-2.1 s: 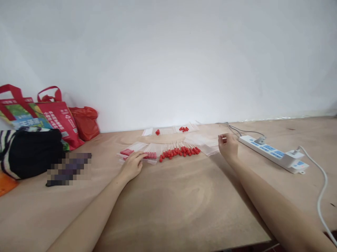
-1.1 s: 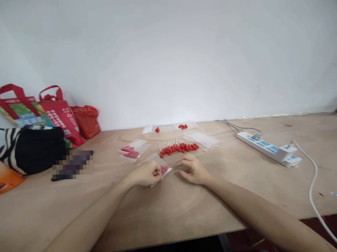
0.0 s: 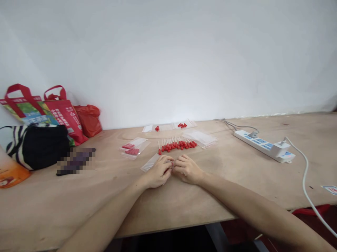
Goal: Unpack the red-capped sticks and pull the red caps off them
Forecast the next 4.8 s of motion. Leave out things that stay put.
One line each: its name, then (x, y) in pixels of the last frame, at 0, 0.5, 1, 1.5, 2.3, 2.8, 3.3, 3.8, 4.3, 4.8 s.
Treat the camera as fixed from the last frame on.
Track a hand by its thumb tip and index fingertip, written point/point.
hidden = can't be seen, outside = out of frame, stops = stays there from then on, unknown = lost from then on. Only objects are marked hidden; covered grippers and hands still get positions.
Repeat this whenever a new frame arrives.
clear zip bag: (154, 165) (159, 165) (160, 167) (160, 166) (161, 167) (160, 168) (162, 168) stops
bunch of red-capped sticks: hidden hidden hidden hidden (168, 170) (171, 168) (176, 164) (194, 137) (188, 141) (189, 142)
left hand: (170, 170)/(173, 174) (164, 162)/(164, 169) (155, 178)/(164, 163) (163, 174)/(164, 165) (162, 173)/(165, 166) (162, 170)/(164, 166) (162, 172)/(164, 167) (165, 175)/(170, 165) (165, 174)/(168, 162) (164, 174)/(167, 163)
right hand: (173, 171)/(174, 174) (174, 172)/(175, 176) (172, 170)/(167, 166) (166, 173)/(165, 168) (170, 178)/(166, 170) (167, 176)/(167, 173) (179, 170)/(176, 166) (198, 137)/(197, 136) (185, 142)/(187, 138) (172, 169)/(170, 162)

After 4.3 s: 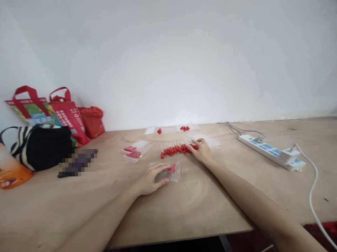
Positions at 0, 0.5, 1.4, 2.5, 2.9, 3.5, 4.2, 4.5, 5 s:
clear zip bag: (167, 172) (167, 172) (168, 169) (169, 174) (180, 142) (201, 140) (206, 142) stops
clear zip bag: (135, 146) (135, 146) (135, 146) (135, 146) (135, 146) (135, 147) (152, 167) (157, 165) (157, 165)
bunch of red-capped sticks: (168, 171) (169, 171) (187, 155) (189, 147) hidden hidden hidden hidden hidden
left hand: (168, 179)/(171, 167) (167, 180)/(170, 167) (165, 174)/(170, 167) (171, 190)/(175, 172) (147, 155)/(145, 145) (134, 151)/(134, 148) (165, 176)/(167, 179) (172, 173)/(173, 177) (169, 176)/(169, 179)
right hand: (189, 146)/(191, 142) (175, 174)/(173, 166) (195, 154)/(192, 149) (175, 169)/(180, 169) (194, 139)/(197, 140) (208, 145)/(203, 142) (179, 176)/(175, 168) (177, 172)/(175, 174) (176, 173)/(176, 173)

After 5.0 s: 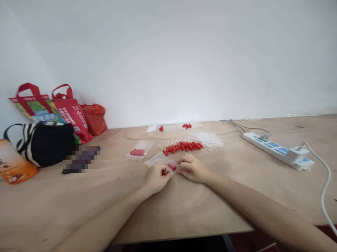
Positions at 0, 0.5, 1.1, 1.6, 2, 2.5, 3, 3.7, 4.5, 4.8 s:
clear zip bag: (159, 163) (159, 162) (159, 162) (166, 163) (169, 162) (179, 165) stops
bunch of red-capped sticks: hidden hidden hidden hidden (166, 159) (174, 161) (173, 162) (168, 164) (164, 145) (163, 148)
bunch of red-capped sticks: hidden hidden hidden hidden (165, 167) (174, 168) (173, 169) (173, 171) (176, 168) (176, 168)
left hand: (171, 173)/(172, 177) (171, 169)/(171, 172) (169, 170)/(171, 175) (161, 161)/(161, 165) (161, 155)/(158, 160) (168, 165)/(172, 159) (170, 165)/(168, 163) (168, 167)/(170, 163) (165, 147)/(168, 145) (160, 150)/(158, 144)
right hand: (178, 170)/(178, 171) (176, 169)/(175, 172) (173, 171)/(172, 174) (176, 176)/(171, 168) (178, 165)/(181, 161) (183, 158)/(187, 158) (184, 155)/(186, 156) stops

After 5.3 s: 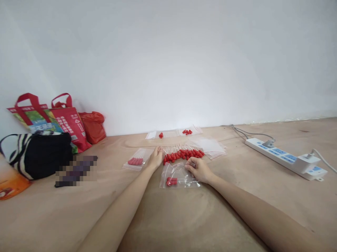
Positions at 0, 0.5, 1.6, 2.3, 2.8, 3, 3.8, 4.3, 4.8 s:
clear zip bag: (180, 176) (180, 176) (178, 173) (178, 177) (178, 179) (176, 179) (210, 146) stops
clear zip bag: (138, 158) (138, 158) (138, 158) (138, 158) (138, 158) (138, 158) (135, 163) (160, 205) (186, 181)
bunch of red-capped sticks: (176, 181) (175, 181) (146, 160) (158, 160) stops
left hand: (161, 148)/(161, 146) (167, 180)/(171, 176) (144, 160)/(142, 158) (162, 162)/(163, 158) (164, 164)/(161, 172) (160, 163)/(158, 170) (133, 168)/(134, 166) (148, 222)/(154, 206) (173, 169)/(171, 170)
right hand: (186, 167)/(188, 168) (185, 166)/(188, 166) (185, 165)/(188, 167) (185, 167)/(187, 169) (184, 167)/(187, 168) (182, 167)/(186, 169) (216, 147)/(219, 143) (181, 179)/(182, 177) (181, 191)/(176, 172)

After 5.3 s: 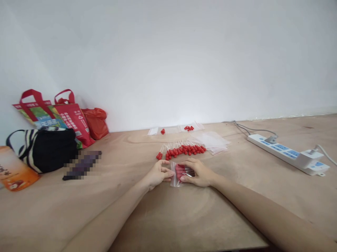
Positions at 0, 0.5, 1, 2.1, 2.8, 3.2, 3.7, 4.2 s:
clear zip bag: (184, 174) (186, 180) (190, 185) (190, 182) (187, 185) (186, 183) (181, 174) (180, 173)
left hand: (177, 174)/(169, 165) (180, 179)/(172, 166) (180, 183)/(175, 168) (179, 175)/(177, 170) (181, 174)/(174, 178) (179, 172)/(173, 177) (168, 171)/(167, 170) (175, 177)/(176, 172)
right hand: (181, 182)/(178, 166) (178, 176)/(170, 173) (176, 175)/(171, 175) (178, 168)/(177, 169) (177, 172)/(177, 175) (176, 171)/(176, 172) (186, 187)/(181, 163) (184, 175)/(181, 167)

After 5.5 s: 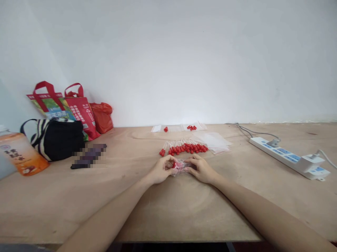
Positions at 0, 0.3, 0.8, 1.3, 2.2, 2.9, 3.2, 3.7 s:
bunch of red-capped sticks: (177, 166) (174, 164) (163, 164) (156, 167) (163, 149) stops
bunch of red-capped sticks: hidden hidden (178, 163) (178, 164) (178, 163) (178, 164) (177, 165) (171, 169)
left hand: (180, 171)/(177, 164) (175, 165)/(172, 159) (162, 168)/(162, 161) (155, 172)/(150, 173) (172, 141)/(171, 140) (166, 159)/(166, 160) (174, 169)/(178, 163) (170, 172)/(172, 171)
right hand: (185, 169)/(183, 163) (184, 172)/(183, 162) (187, 172)/(186, 162) (187, 172)/(186, 162) (188, 172)/(186, 163) (189, 173)/(187, 165) (188, 174)/(185, 165) (188, 176)/(184, 166)

